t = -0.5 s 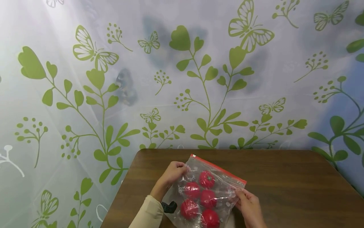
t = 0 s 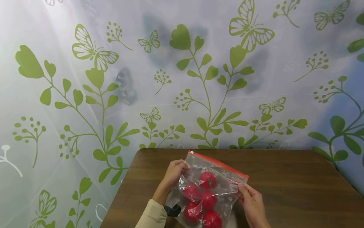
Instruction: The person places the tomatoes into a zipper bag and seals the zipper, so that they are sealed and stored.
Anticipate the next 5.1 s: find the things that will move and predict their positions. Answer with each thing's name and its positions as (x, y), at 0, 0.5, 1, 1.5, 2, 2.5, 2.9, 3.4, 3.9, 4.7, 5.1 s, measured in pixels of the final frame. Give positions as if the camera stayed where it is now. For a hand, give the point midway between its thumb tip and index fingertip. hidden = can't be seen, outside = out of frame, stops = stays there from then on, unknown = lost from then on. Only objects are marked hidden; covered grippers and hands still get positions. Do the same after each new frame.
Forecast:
left hand: (190, 168) (191, 160) (194, 157) (198, 157) (199, 158) (198, 158) (197, 157) (197, 157) (196, 157) (195, 156) (192, 155)
right hand: (239, 182) (240, 184) (244, 164) (204, 157) (200, 156) (201, 157) (207, 161) (214, 168) (223, 174) (222, 174) (219, 173)

